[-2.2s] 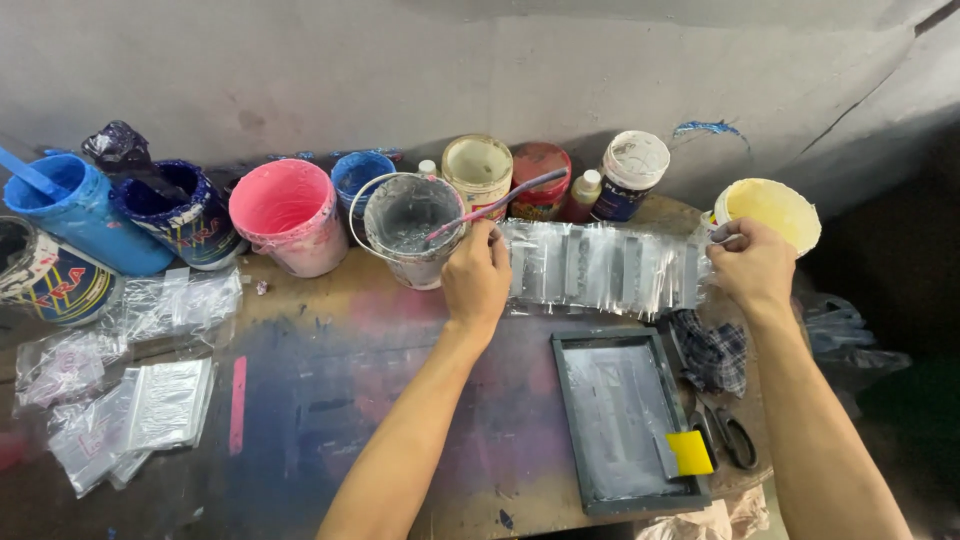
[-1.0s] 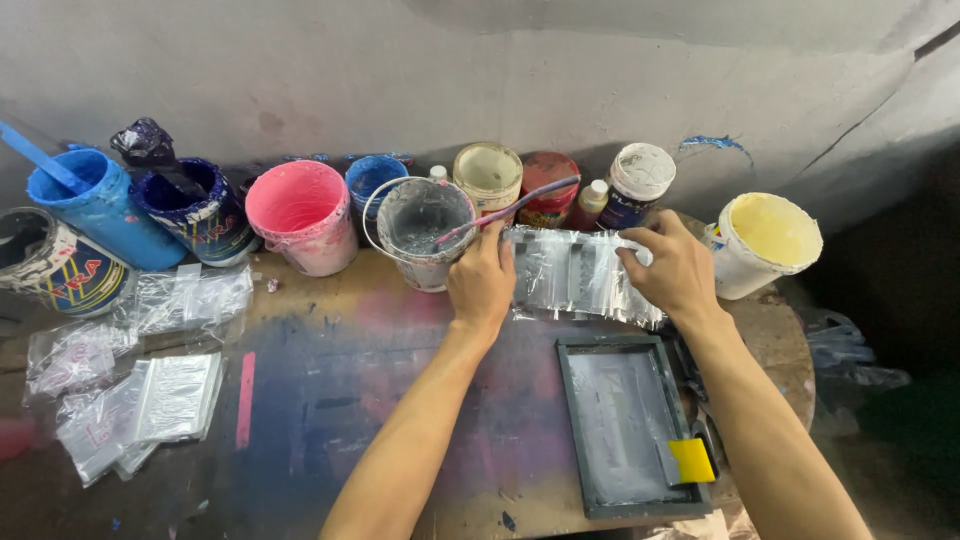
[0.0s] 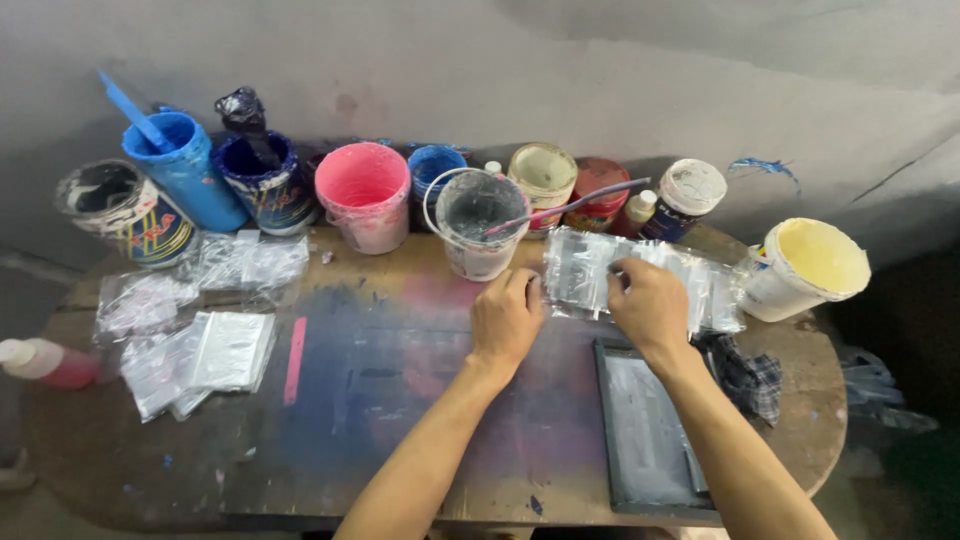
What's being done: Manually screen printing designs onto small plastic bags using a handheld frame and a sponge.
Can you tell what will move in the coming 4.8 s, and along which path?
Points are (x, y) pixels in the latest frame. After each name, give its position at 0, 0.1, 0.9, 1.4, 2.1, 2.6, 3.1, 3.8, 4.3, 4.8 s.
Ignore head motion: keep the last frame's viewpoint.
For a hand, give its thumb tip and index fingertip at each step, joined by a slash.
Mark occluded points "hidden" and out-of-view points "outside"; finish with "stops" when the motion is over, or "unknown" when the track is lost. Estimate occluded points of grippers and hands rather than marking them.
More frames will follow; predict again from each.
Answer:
strip of clear plastic bags: (233, 351) (233, 351) (233, 351) (237, 355) (271, 350) (376, 354) (430, 367) (437, 368) (436, 373) (425, 369)
left hand: (537, 282)/(534, 281) (520, 290)/(512, 297) (291, 366)/(269, 354) (287, 370)/(282, 373) (325, 370)/(288, 356) (317, 376)/(276, 360) (282, 391)/(275, 364) (445, 394)/(423, 346) (452, 394)/(433, 347) (499, 356)/(490, 336)
right hand: (614, 277)/(613, 269) (560, 298)/(563, 294) (332, 350)/(333, 344) (313, 350)/(319, 355) (352, 336)/(357, 339) (466, 351)/(471, 354) (535, 373)/(540, 369) (491, 401)/(523, 362) (509, 388)/(529, 357) (516, 382)/(531, 360)

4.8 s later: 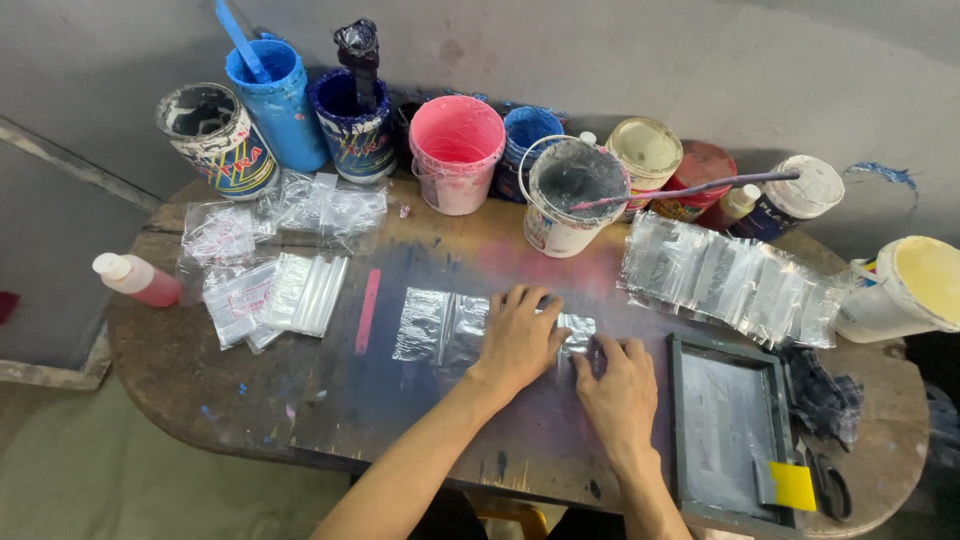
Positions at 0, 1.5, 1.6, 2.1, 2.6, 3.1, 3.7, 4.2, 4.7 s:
strip of clear plastic bags: (492, 330) (493, 328) (491, 329) (488, 331) (488, 329) (509, 340) (514, 340) (515, 339) (522, 317)
strip of clear plastic bags: hidden (550, 341) (549, 342) (541, 338) (541, 330) (536, 313) (534, 315) (531, 311) (511, 303)
left hand: (566, 327)/(558, 306) (551, 322)/(548, 318) (551, 322)/(544, 316) (554, 314)/(547, 310) (544, 308)/(540, 309) (501, 276)/(501, 275) (550, 303)/(522, 303) (527, 304)/(508, 303) (491, 272)/(442, 257)
right hand: (580, 357)/(596, 336) (567, 324)/(572, 317) (566, 325)/(574, 316) (574, 321)/(582, 302) (582, 318)/(583, 300) (616, 321)/(625, 300) (614, 323)/(629, 300) (617, 323)/(633, 301) (623, 324)/(642, 304)

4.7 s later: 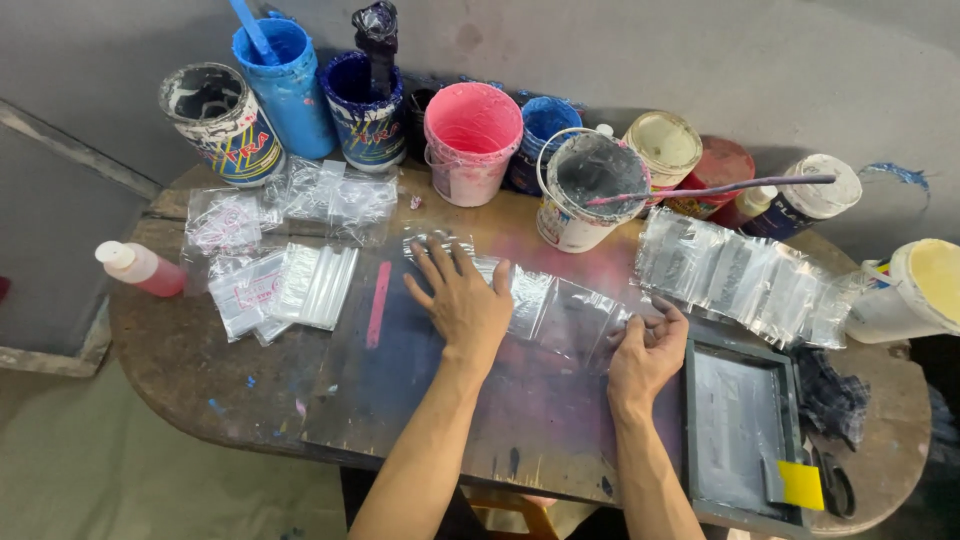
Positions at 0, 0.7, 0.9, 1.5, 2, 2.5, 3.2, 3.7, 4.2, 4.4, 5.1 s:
strip of clear plastic bags: (537, 312) (553, 310) (552, 313) (547, 315) (559, 318) (574, 316) (580, 328) (578, 327) (571, 329) (567, 326) (526, 336)
strip of clear plastic bags: (525, 297) (523, 293) (521, 294) (484, 294) (455, 291) (421, 284) (399, 284) (354, 262) (334, 274) (343, 280) (343, 280)
left hand: (505, 266)/(455, 249) (507, 271)/(494, 238) (506, 266)/(491, 241) (483, 295)/(477, 275) (462, 297)/(453, 277) (455, 302)/(462, 267) (434, 333)/(447, 310) (359, 295)/(368, 291) (395, 313)/(381, 245) (477, 334)/(473, 292) (445, 350)/(449, 305)
right hand: (637, 320)/(657, 300) (571, 332)/(577, 290) (553, 335)/(554, 298) (529, 345)/(530, 319) (551, 333)/(561, 317) (556, 332)/(558, 306) (503, 367)/(499, 331) (503, 363)/(502, 320) (489, 375)/(488, 322) (560, 332)/(569, 291) (590, 389)/(618, 344)

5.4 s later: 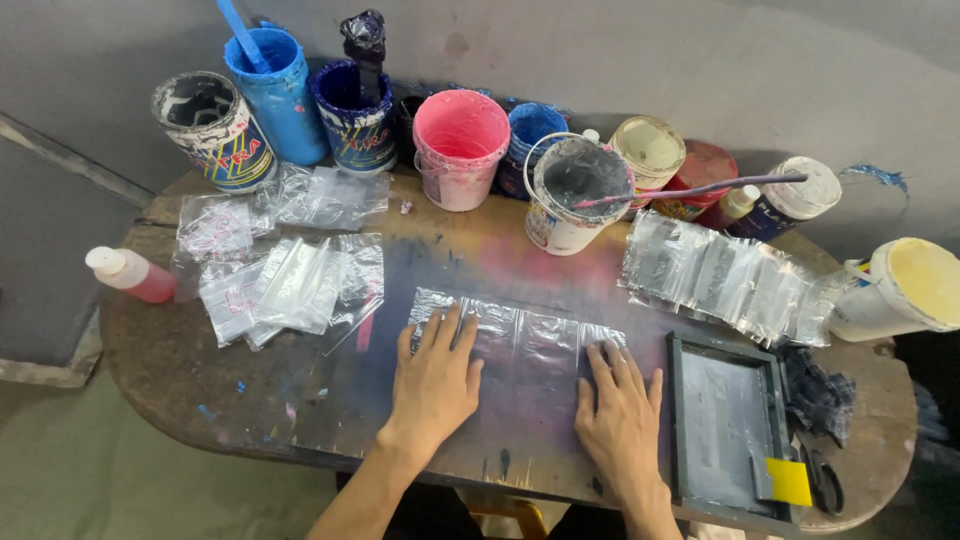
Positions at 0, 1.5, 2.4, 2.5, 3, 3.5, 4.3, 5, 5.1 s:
dark-framed printing screen: (732, 430) (753, 427) (629, 352) (627, 354) (603, 370) (609, 374) (626, 379) (701, 385) (696, 388)
yellow squeegee sponge: hidden (783, 480) (664, 396) (660, 399) (639, 416) (644, 421) (662, 431) (749, 446) (745, 448)
strip of clear plastic bags: (518, 339) (488, 346) (488, 346) (488, 346) (488, 346) (488, 346) (488, 346) (496, 352) (494, 351)
left hand: (477, 360)/(472, 317) (667, 431)/(650, 388) (567, 361)/(556, 330) (563, 363)/(551, 331) (541, 378)/(529, 344) (550, 378)/(538, 345) (548, 375)/(553, 346) (579, 397)/(575, 357) (581, 399)/(578, 356)
right hand: (584, 383)/(589, 346) (795, 452)/(783, 443) (677, 375)/(675, 362) (672, 380)/(672, 366) (648, 398)/(645, 381) (652, 399)/(651, 384) (661, 391)/(664, 391) (760, 402)/(765, 407) (756, 403)/(759, 406)

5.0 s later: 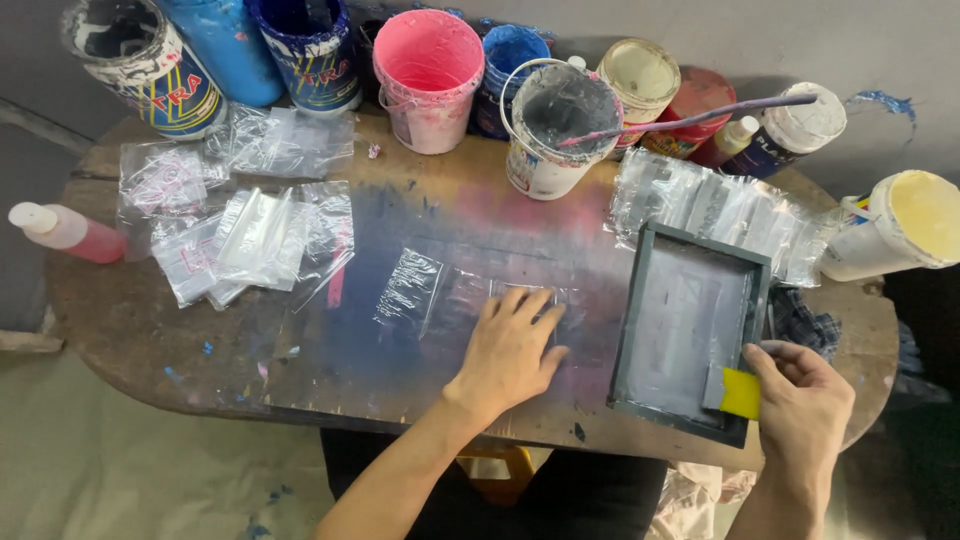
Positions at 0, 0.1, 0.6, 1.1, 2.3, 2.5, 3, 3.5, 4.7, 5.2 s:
dark-framed printing screen: (689, 333) (684, 336) (634, 334) (589, 324) (583, 319) stops
yellow squeegee sponge: (735, 391) (731, 394) (682, 385) (634, 369) (622, 362) (622, 362) (623, 362) (625, 361) (619, 350) (597, 283)
left hand: (563, 348)/(560, 307) (566, 349)/(563, 306) (538, 334)/(540, 290) (490, 337)/(489, 298) (492, 336)/(485, 301) (492, 336)/(485, 302) (492, 336)/(485, 302) (495, 336)/(488, 297) (544, 359)/(539, 298) (531, 341)/(539, 295)
right hand: (748, 346)/(752, 350) (743, 347)/(746, 350) (687, 341)/(693, 343) (640, 326)/(650, 325) (634, 325)/(644, 324) (634, 325)/(644, 326) (635, 326)/(645, 325) (636, 324)/(647, 323) (621, 349)/(633, 344) (599, 281)/(599, 272)

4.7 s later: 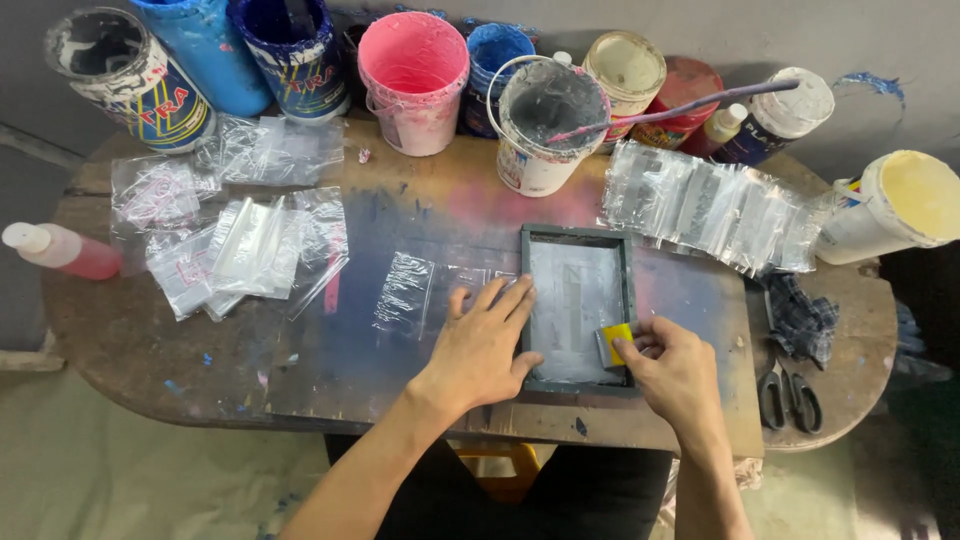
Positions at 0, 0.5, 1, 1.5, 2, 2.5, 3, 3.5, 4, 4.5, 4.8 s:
yellow squeegee sponge: (615, 343) (590, 277) (581, 277) (574, 331) (591, 302) (574, 250) (569, 298) (570, 356) (591, 261) (593, 304) (595, 344)
left hand: (540, 356)/(533, 296) (526, 339)/(532, 293) stops
right hand: (617, 343)/(628, 337) (592, 276)/(592, 266) (594, 282)/(586, 275) (584, 338)/(576, 340) (603, 304)/(600, 302) (579, 248)/(578, 248) (578, 300)/(573, 299) (589, 358)/(575, 353) (603, 260)/(600, 256) (608, 303)/(602, 301) (610, 346)/(605, 344)

